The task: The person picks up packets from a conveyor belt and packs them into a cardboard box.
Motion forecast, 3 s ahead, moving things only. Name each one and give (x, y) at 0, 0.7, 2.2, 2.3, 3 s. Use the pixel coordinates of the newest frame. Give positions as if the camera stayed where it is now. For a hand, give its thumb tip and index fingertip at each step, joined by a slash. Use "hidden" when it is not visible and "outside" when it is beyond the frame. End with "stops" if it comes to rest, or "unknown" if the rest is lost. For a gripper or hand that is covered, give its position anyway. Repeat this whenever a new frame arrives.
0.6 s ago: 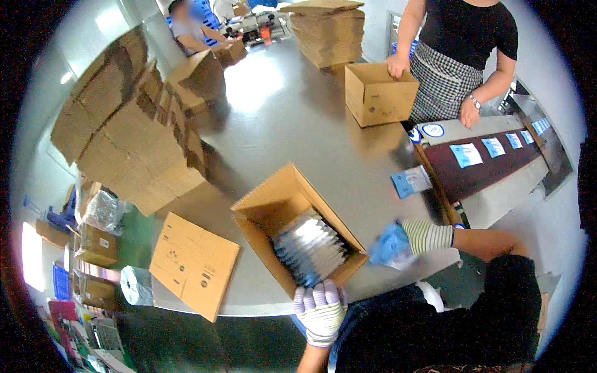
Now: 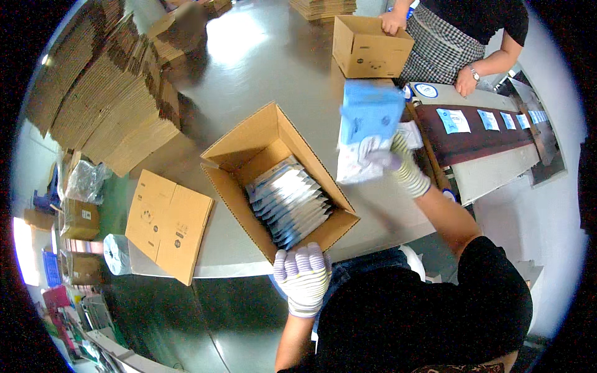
open cardboard box: (278, 186) (289, 192) (258, 62) (254, 49) outside
bunch of blue and white packets: (368, 127) (278, 178) hidden hidden hidden
left hand: (321, 253)/(315, 246) (326, 258)/(319, 251) (267, 251)/(249, 232) (265, 253)/(247, 235) (224, 212)/(215, 196)
right hand: (377, 150)/(370, 129) (301, 188)/(301, 182) (271, 80)/(262, 59) (267, 87)/(259, 66) (330, 204)/(325, 190)

